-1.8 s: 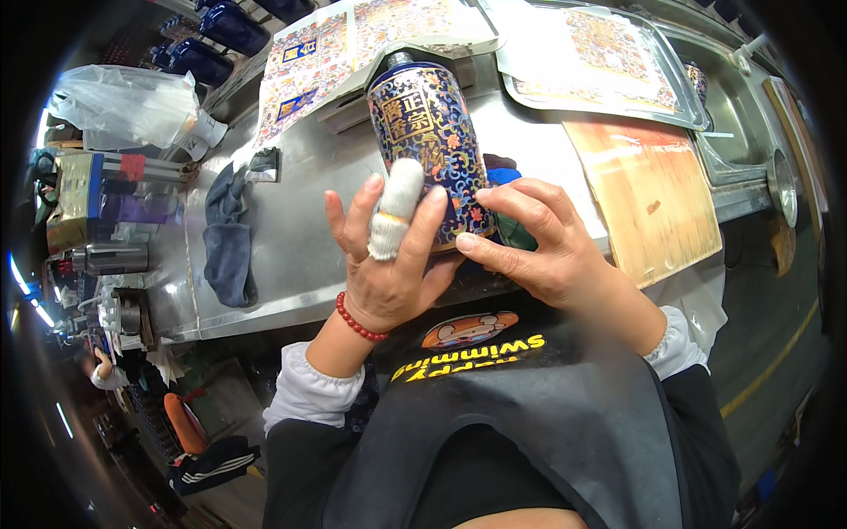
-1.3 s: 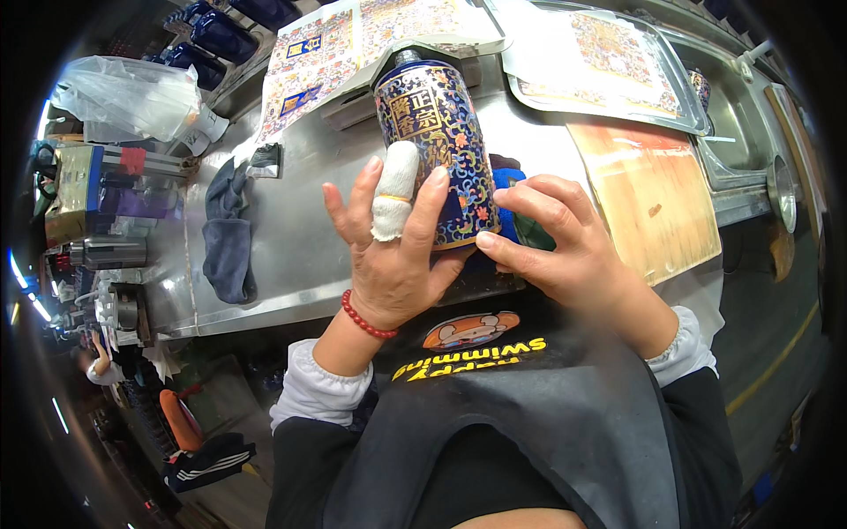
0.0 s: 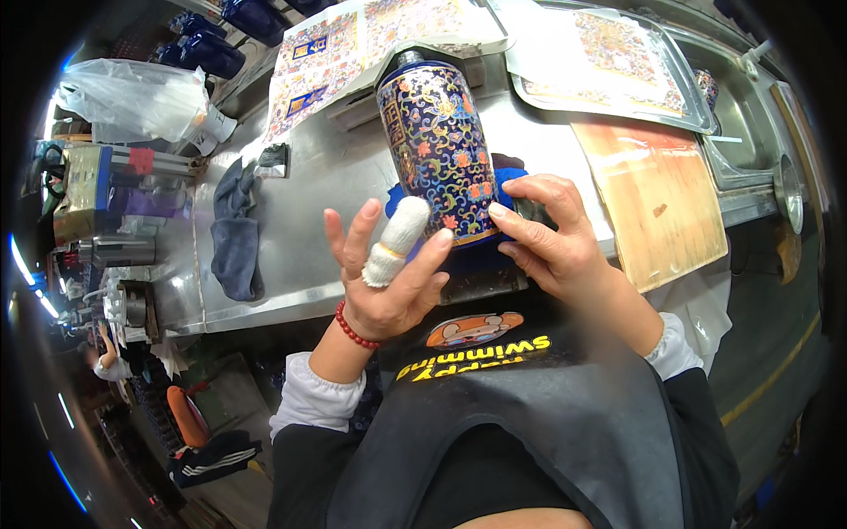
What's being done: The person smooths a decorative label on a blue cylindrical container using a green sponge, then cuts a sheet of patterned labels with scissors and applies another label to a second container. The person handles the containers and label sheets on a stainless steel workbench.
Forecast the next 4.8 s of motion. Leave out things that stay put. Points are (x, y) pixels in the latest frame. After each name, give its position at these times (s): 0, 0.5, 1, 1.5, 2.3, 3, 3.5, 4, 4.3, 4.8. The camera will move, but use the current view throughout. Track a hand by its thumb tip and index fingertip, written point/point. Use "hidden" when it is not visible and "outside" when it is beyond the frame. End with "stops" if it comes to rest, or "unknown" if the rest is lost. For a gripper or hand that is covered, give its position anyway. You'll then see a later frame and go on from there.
blue bottle with ornate floral label: (438, 148) (437, 147) (437, 146) (438, 149) (438, 149) (438, 147) (439, 132) (435, 142) (425, 142) (416, 140)
flat green squeegee sponge: (532, 212) (530, 211) (529, 211) (528, 211) (528, 210) (529, 210) (531, 192) (533, 175) (518, 180) (488, 224)
left hand: (439, 270)/(447, 240) (443, 270)/(451, 242) (455, 274)/(459, 242) (446, 275)/(448, 243) (447, 255)/(455, 235) (461, 270)/(463, 239) (485, 271)/(493, 235) (472, 238)/(426, 181) (470, 227)/(410, 158) (456, 226)/(383, 154)

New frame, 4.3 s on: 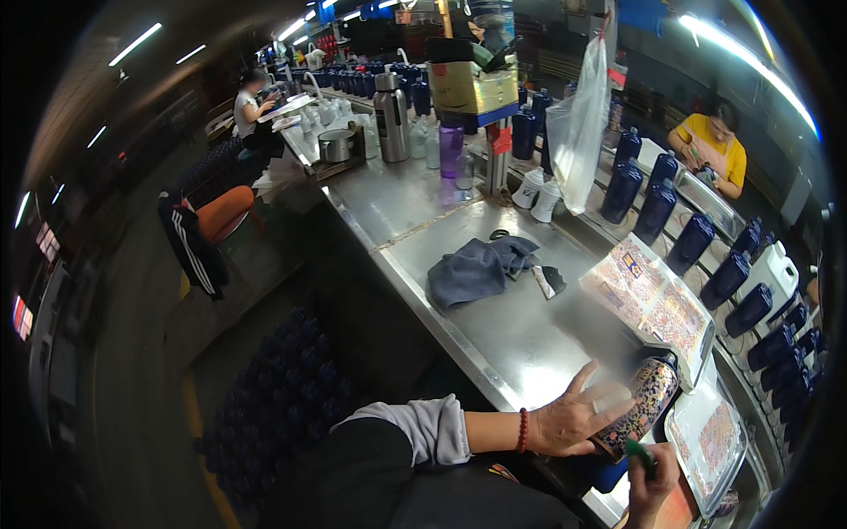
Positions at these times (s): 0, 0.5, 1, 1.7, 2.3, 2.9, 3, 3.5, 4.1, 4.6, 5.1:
flat green squeegee sponge: (639, 455) (622, 459) (651, 438) (618, 451) (658, 424) (681, 368) (648, 387) (673, 390) (672, 419) (672, 436) (667, 421)
left hand: (597, 450)/(634, 403) (595, 443)/(624, 384) (601, 445)/(631, 380) (598, 440)/(620, 375) (572, 468)/(617, 412) (579, 453)/(607, 375) (578, 446)/(603, 373) (624, 416)/(647, 366) (639, 412)/(660, 367) (644, 410)/(669, 373) (631, 384)/(641, 345)
right hand: (627, 458)/(637, 452) (626, 457)/(629, 446) (646, 440)/(652, 438) (622, 458)/(629, 449) (650, 426)/(657, 418) (676, 369)/(682, 354) (650, 383)/(654, 367) (680, 382)/(680, 380) (684, 410)/(683, 410) (684, 429)/(684, 428) (674, 413)/(674, 409)

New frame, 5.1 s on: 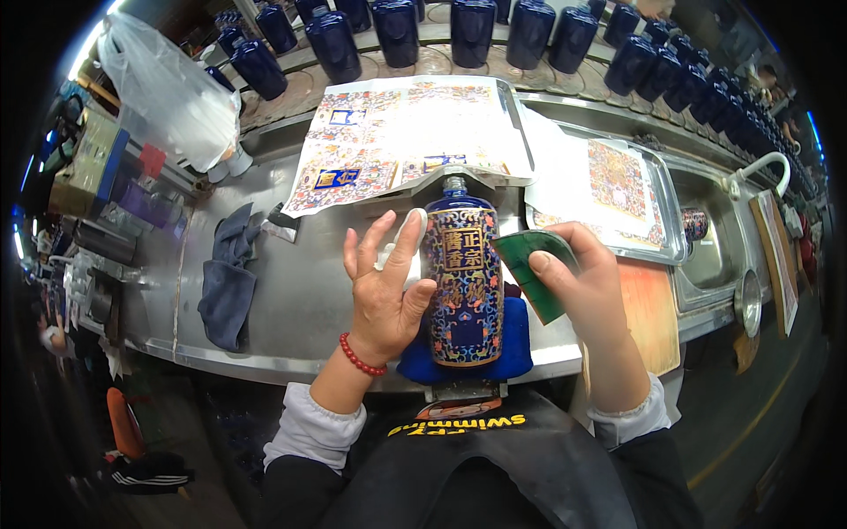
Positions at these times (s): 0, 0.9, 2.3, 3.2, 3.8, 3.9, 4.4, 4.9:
flat green squeegee sponge: (536, 268) (488, 262) (508, 252) (509, 228) stops
left hand: (440, 282)/(417, 220) (482, 358)/(444, 292) unknown
right hand: (536, 256)/(534, 245) (482, 255)/(465, 233) (484, 309)/(472, 238) (479, 280)/(472, 212) stops

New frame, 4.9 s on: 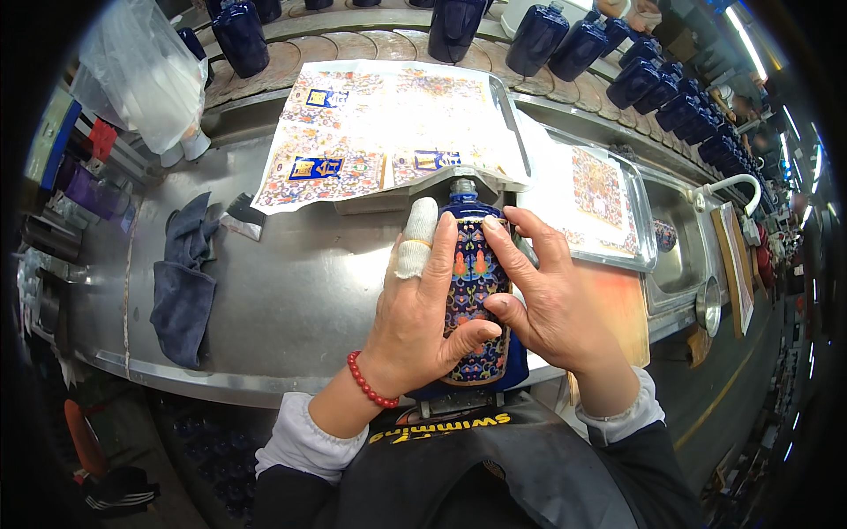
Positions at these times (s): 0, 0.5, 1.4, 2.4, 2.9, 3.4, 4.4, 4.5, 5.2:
flat green squeegee sponge: (524, 246) (523, 251) (524, 250) (524, 256) (524, 261) (522, 272) (526, 284) (525, 284) (525, 307)
left hand: (501, 337)/(447, 218) (501, 348)/(444, 217) (494, 341)/(458, 226) (501, 347)/(459, 236) (501, 364)/(448, 244) unknown
right hand: (489, 300)/(489, 229) (484, 310)/(488, 235) (482, 307)/(489, 229) (486, 313)/(484, 242) (486, 318)/(484, 248) (487, 328)/(477, 267) (488, 337)/(486, 266) (488, 337)/(489, 263) (490, 356)/(486, 296)

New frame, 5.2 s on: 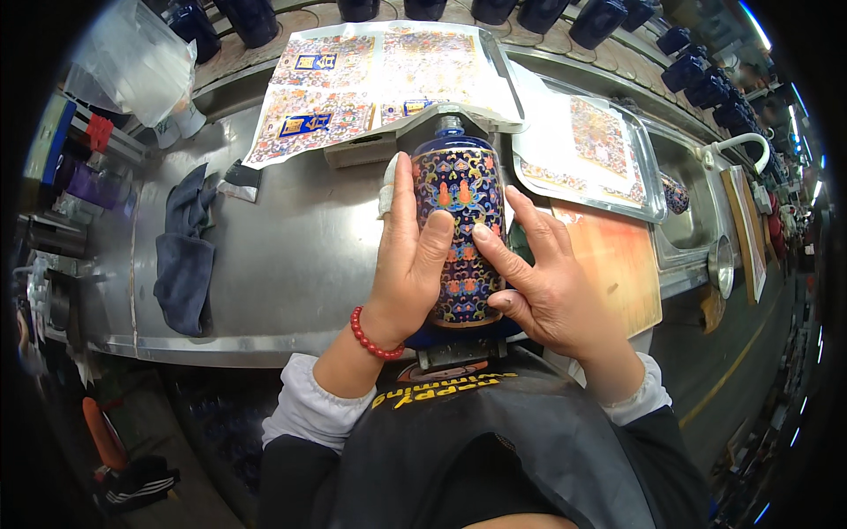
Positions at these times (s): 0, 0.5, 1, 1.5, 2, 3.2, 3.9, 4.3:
flat green squeegee sponge: (520, 243) (521, 243) (536, 248) (526, 260) (484, 292) hidden (528, 291) (537, 310)
left hand: (445, 212)/(405, 158) (415, 231)/(404, 172) (446, 324)/(415, 220) (519, 360)/(505, 282) (468, 347)/(416, 258) (503, 341)/(446, 246) (484, 347)/(431, 263) (468, 365)/(445, 307)
right hand: (486, 298)/(476, 231) (499, 293)/(488, 230) (520, 271)/(512, 248) (528, 244)/(528, 234) (510, 309)/(503, 284) unknown

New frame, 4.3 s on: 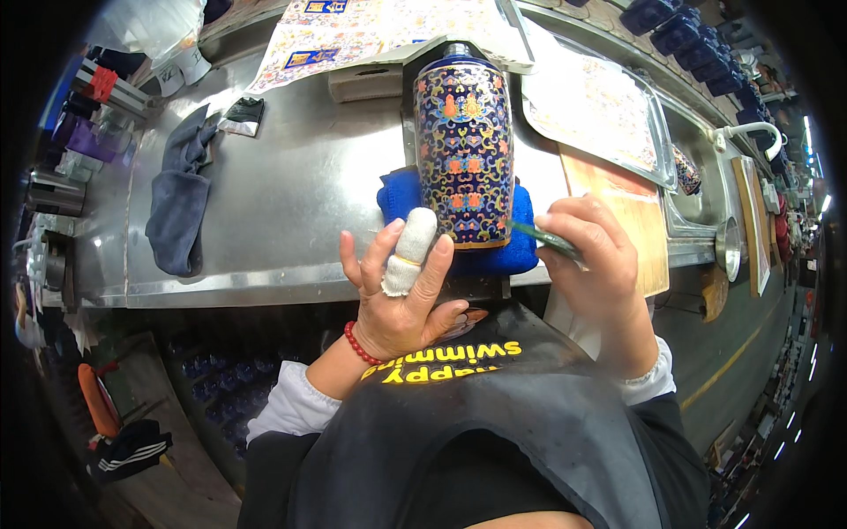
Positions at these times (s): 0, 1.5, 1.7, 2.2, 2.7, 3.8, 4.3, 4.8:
flat green squeegee sponge: (547, 239) hidden (504, 260) (496, 263) (523, 257) (491, 260) (546, 116) (533, 156)
left hand: (468, 304)/(447, 236) (462, 292)/(451, 238) (452, 282)/(461, 243) (449, 284)/(432, 228) (454, 283)/(454, 234) (467, 251)/(418, 169) (478, 260)/(435, 162) (505, 265)/(436, 110)
right hand: (538, 253)/(530, 222) (531, 261)/(519, 232) (524, 267)/(520, 251) (521, 278)/(517, 263) (525, 275)/(528, 249) (516, 258)/(512, 239) (526, 118)/(523, 107) (529, 138)/(529, 136)

